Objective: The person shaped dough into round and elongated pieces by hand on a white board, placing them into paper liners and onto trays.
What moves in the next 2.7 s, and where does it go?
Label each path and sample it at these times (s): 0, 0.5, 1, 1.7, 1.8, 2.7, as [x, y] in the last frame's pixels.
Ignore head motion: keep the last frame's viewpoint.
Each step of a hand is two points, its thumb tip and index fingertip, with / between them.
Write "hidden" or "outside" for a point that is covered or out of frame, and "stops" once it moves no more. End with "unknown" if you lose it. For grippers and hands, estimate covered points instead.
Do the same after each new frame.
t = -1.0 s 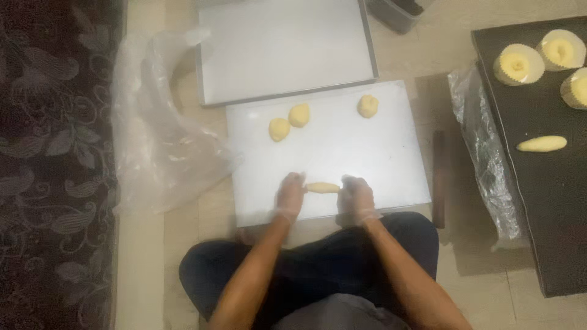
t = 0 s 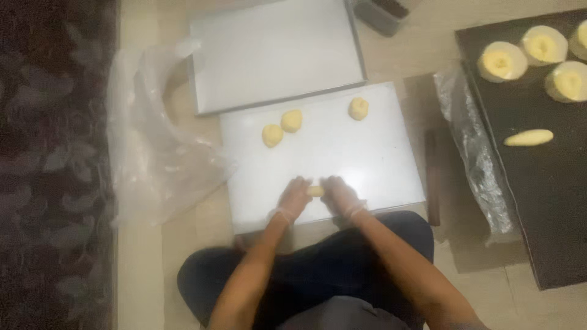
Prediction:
elongated yellow dough piece: [316, 191] [413, 194] [562, 177] [555, 178] stops
left hand: [311, 198]/[311, 182] [395, 202]/[395, 181] [528, 184]/[528, 163] [539, 187]/[540, 157] [513, 185]/[515, 157] [409, 182]/[401, 159]
right hand: [319, 197]/[321, 190] [412, 201]/[407, 187] [543, 178]/[550, 151] outside outside outside

